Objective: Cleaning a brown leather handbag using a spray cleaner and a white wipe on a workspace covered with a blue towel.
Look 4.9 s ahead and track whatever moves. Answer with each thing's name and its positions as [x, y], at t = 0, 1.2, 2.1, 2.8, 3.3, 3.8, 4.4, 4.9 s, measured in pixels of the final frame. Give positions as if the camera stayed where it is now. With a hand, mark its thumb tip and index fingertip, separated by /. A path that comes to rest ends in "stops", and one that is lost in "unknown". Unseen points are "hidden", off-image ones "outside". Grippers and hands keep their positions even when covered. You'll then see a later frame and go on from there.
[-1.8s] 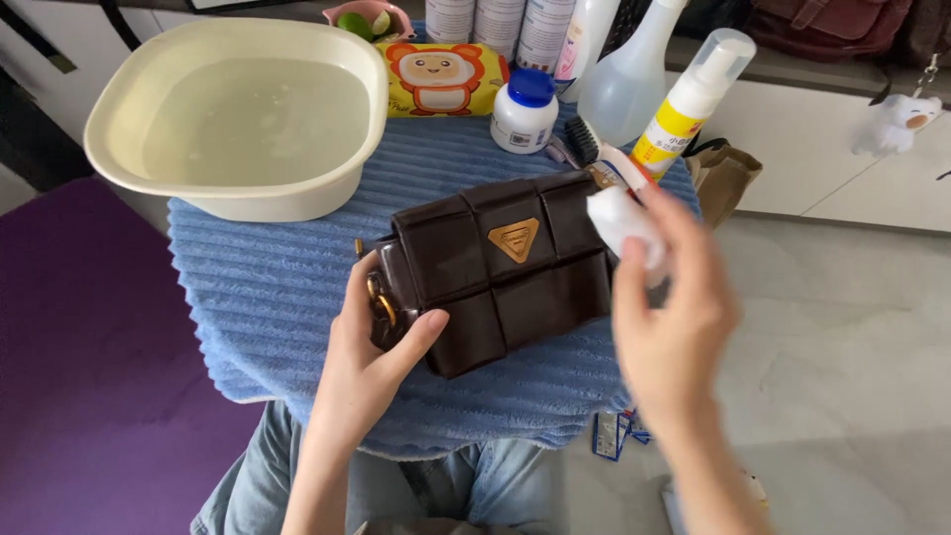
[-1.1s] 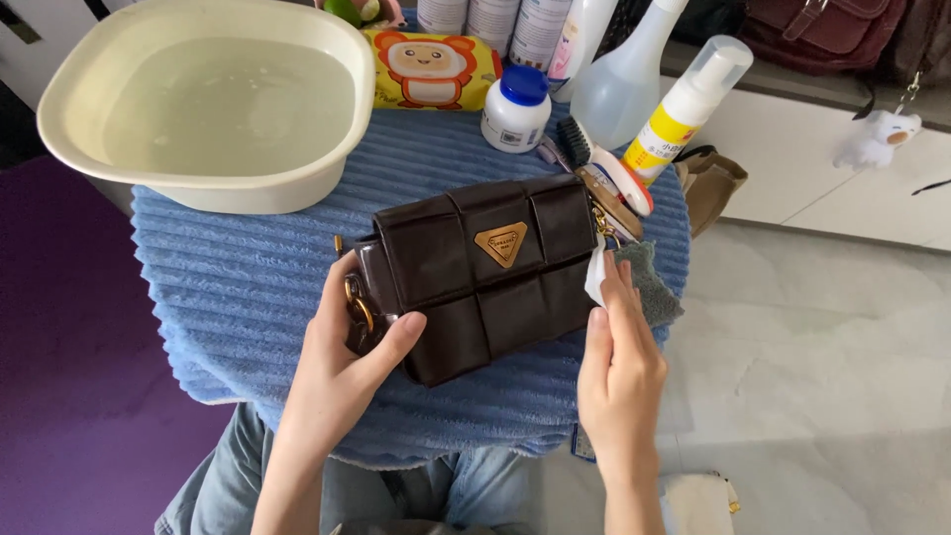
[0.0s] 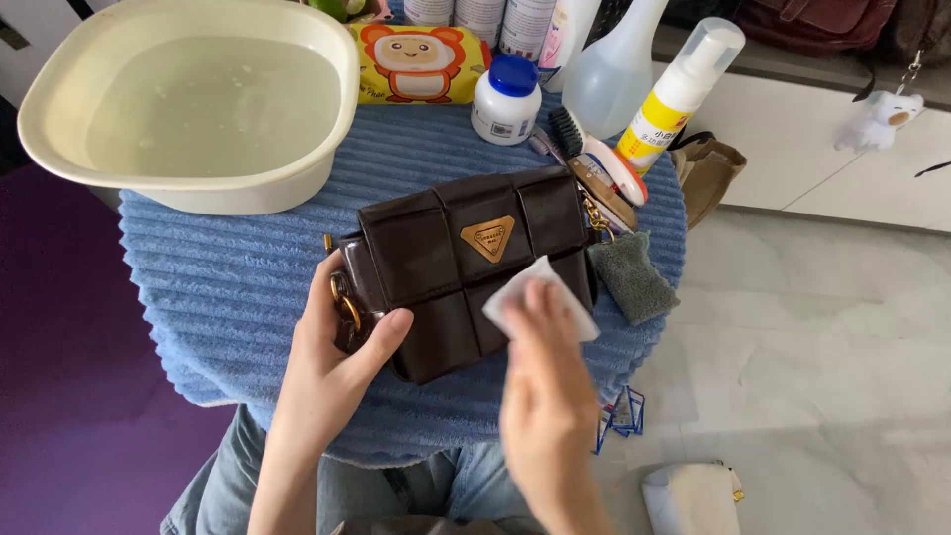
white wipe: [538, 302] [623, 316] [470, 351] [452, 348] [562, 334] [549, 392] [579, 378] [547, 319]
left hand: [403, 313]/[370, 250] [405, 313]/[374, 255] [407, 318]/[372, 257] [400, 316]/[368, 254] [411, 329]/[368, 257] [422, 338]/[367, 263] [416, 331]/[367, 258] [417, 332]/[369, 257]
right hand: [528, 345]/[525, 302] [650, 303]/[636, 272] [489, 364]/[471, 346] [458, 376]/[433, 362] [579, 332]/[547, 302] [539, 352]/[520, 340] [586, 344]/[560, 308] [569, 336]/[567, 288]

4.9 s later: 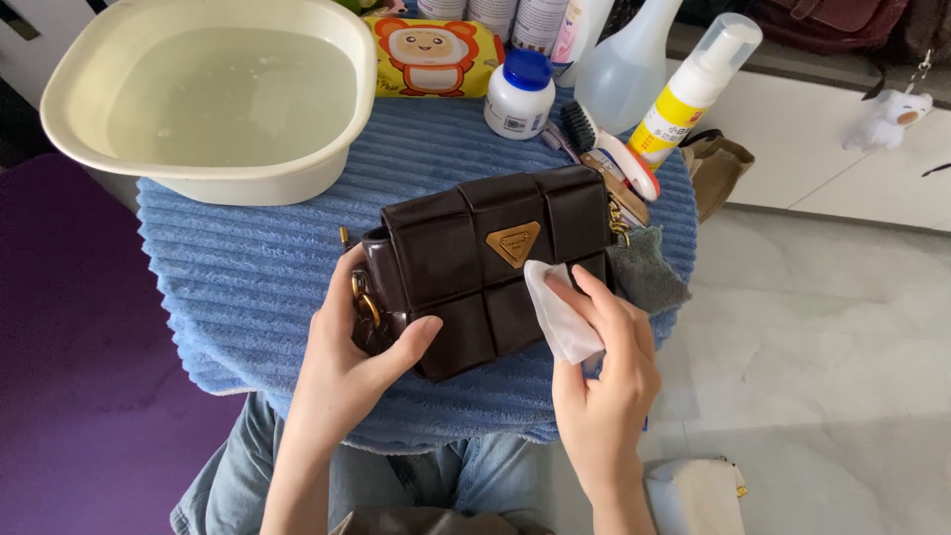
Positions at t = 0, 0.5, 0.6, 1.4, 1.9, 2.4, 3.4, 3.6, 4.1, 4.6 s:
white wipe: [562, 312] [588, 327] [581, 339] [570, 322] [609, 320] [603, 284] [576, 284] [570, 284] [521, 304] [507, 314]
left hand: [433, 323]/[384, 249] [440, 333]/[393, 260] [443, 338]/[393, 258] [438, 327]/[390, 262] [436, 324]/[392, 264] [431, 313]/[387, 255] [422, 305]/[389, 251] [422, 304]/[389, 253] [415, 300]/[381, 251] [398, 302]/[382, 256]
right hand: [583, 329]/[582, 281] [587, 325]/[587, 301] [579, 330]/[579, 304] [570, 324]/[582, 315] [640, 333]/[647, 320] [603, 333]/[633, 282] [462, 416]/[540, 280] [452, 415]/[534, 286] [485, 461]/[484, 335] [499, 364]/[482, 324]

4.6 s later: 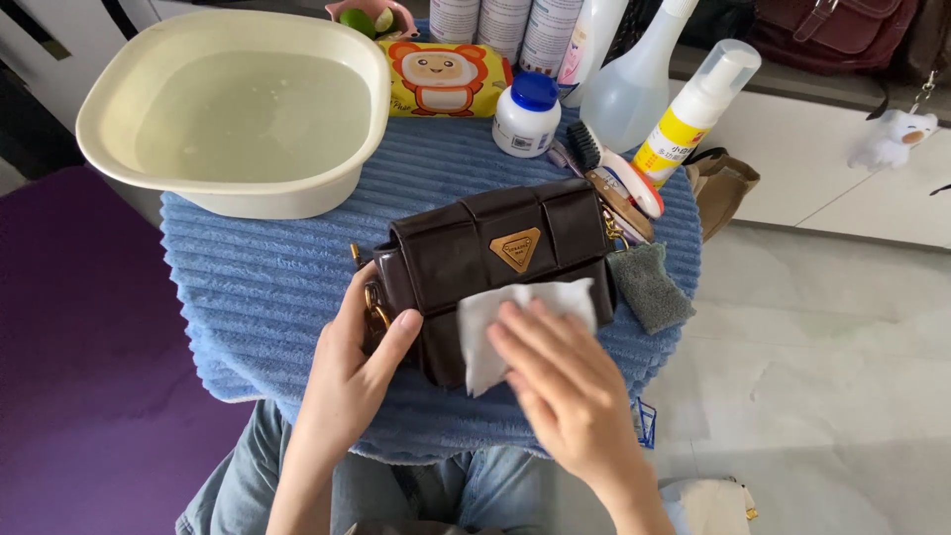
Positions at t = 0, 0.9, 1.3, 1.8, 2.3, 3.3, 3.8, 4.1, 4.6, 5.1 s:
brown leather handbag: [498, 279] [494, 285] [501, 284] [497, 286] [517, 312] [535, 332] stops
white wipe: [517, 327] [417, 238] [501, 178] [514, 264] [416, 283] [423, 355] [639, 258] [768, 236] [678, 251] [587, 266]
left hand: [412, 314]/[396, 269] [443, 363]/[404, 287] [446, 362]/[391, 266] [446, 359]/[394, 265] [457, 393]/[412, 296] [442, 403]/[419, 326] [453, 406]/[432, 315] [452, 409]/[427, 313] [452, 407]/[427, 315] [457, 404]/[432, 309]
right hand: [509, 375]/[493, 336] [392, 305]/[384, 209] [527, 173]/[528, 210] [556, 281]/[557, 235] [437, 263]/[430, 263] [420, 360]/[398, 311] [662, 247]/[606, 239] [779, 218]/[777, 164] [504, 315]/[449, 276] [601, 292]/[571, 245]

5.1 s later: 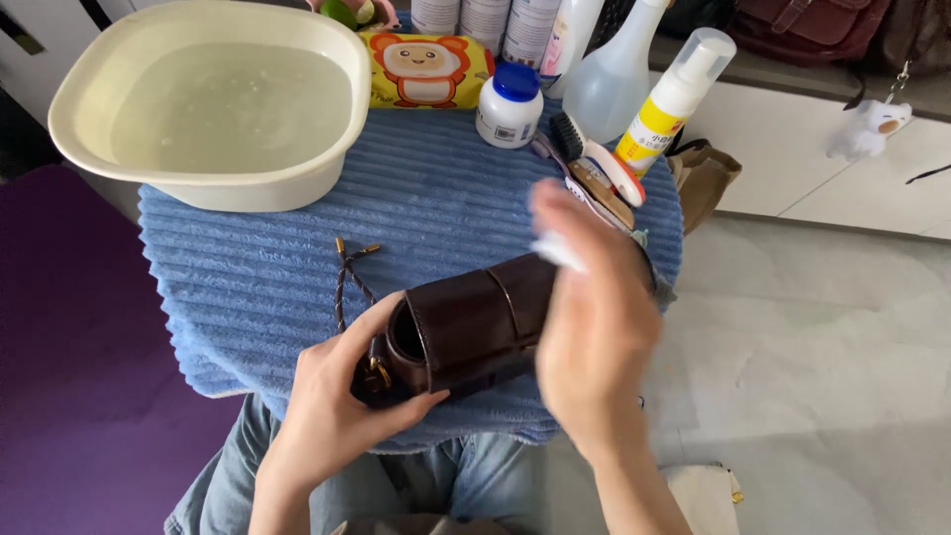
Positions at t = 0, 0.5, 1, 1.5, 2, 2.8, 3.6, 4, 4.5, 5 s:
brown leather handbag: [514, 318] [511, 308] [490, 282] [499, 289] [513, 304] [518, 313] [565, 233] [497, 230] [465, 252] [453, 254]
white wipe: [560, 250] [487, 385] [402, 273] [443, 390] [409, 315] [666, 272] [661, 344] [564, 330] [556, 213] [447, 318]
left hand: [440, 393]/[413, 299] [433, 389]/[404, 278] [433, 358]/[382, 260] [434, 393]/[385, 267] [429, 400]/[409, 338] [396, 423]/[368, 430] [526, 273]/[500, 194] [482, 268]/[455, 187] [415, 281]/[374, 226] [398, 283]/[364, 234]
right hand: [574, 274]/[545, 229] [525, 420]/[462, 406] [430, 297]/[392, 254] [485, 382]/[440, 381] [416, 383]/[400, 379] [624, 306]/[667, 218] [576, 320]/[649, 280] [559, 312]/[548, 260] [564, 213]/[566, 175] [461, 335]/[429, 311]

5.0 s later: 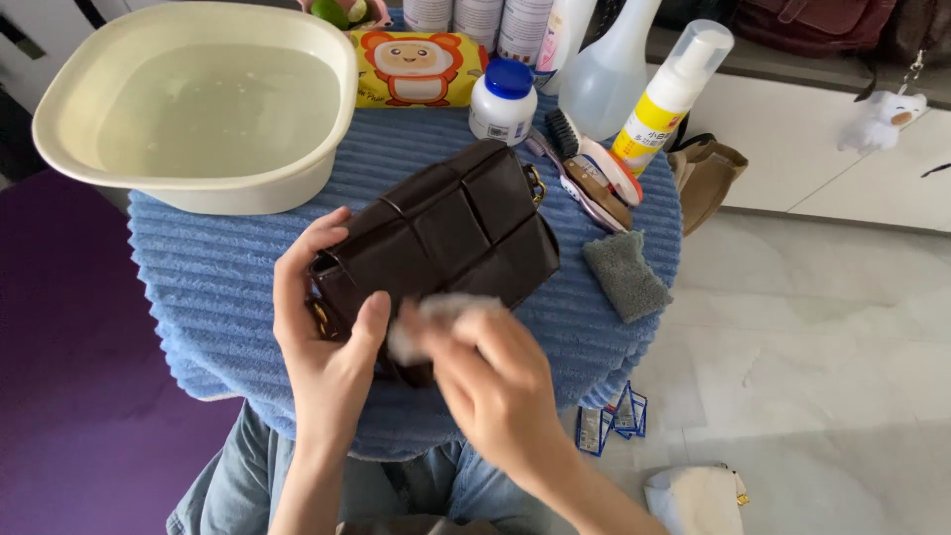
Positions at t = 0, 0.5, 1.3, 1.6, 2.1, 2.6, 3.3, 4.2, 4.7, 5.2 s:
brown leather handbag: [438, 259] [435, 276] [469, 284] [457, 279] [440, 270] [441, 272] [443, 269] [438, 263] [431, 261] [432, 255]
white wipe: [434, 324] [423, 210] [536, 249] [437, 292] [443, 353] [464, 264] [458, 247] [506, 273] [476, 298] [390, 395]
left hand: [381, 290]/[346, 239] [340, 294]/[334, 246] [432, 360]/[379, 245] [383, 319]/[370, 230] [380, 297]/[353, 234] [411, 316]/[360, 248] [425, 332]/[375, 255] [408, 311]/[353, 237] [398, 301]/[344, 233] [396, 293]/[341, 230]
right hand: [448, 341]/[415, 317] [467, 207]/[440, 184] [549, 247]/[558, 227] [424, 328]/[428, 301] [431, 386]/[436, 369] [471, 300]/[454, 286] [479, 261]/[464, 256] [512, 289]/[505, 280] [501, 310]/[475, 313] [427, 401]/[402, 385]

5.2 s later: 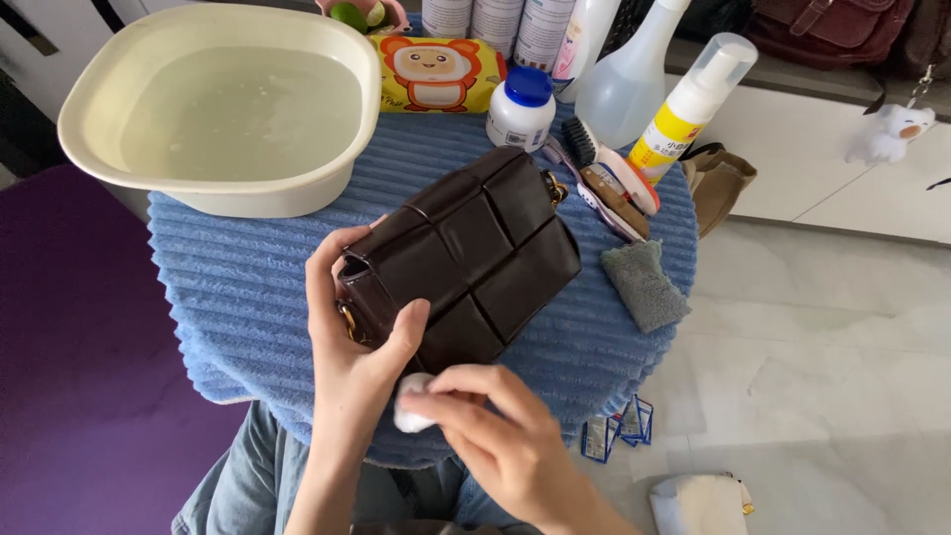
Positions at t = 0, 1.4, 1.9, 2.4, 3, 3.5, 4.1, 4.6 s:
white wipe: [415, 403] [480, 320] [593, 224] [483, 273] [435, 318] [576, 214] [525, 187] [475, 298]
right hand: [451, 409]/[426, 393] [492, 326]/[472, 317] [602, 225]/[587, 212] [515, 288]/[481, 294] [443, 329]/[440, 323] [581, 225]/[571, 233] [543, 198]/[528, 196] [503, 295]/[482, 305]

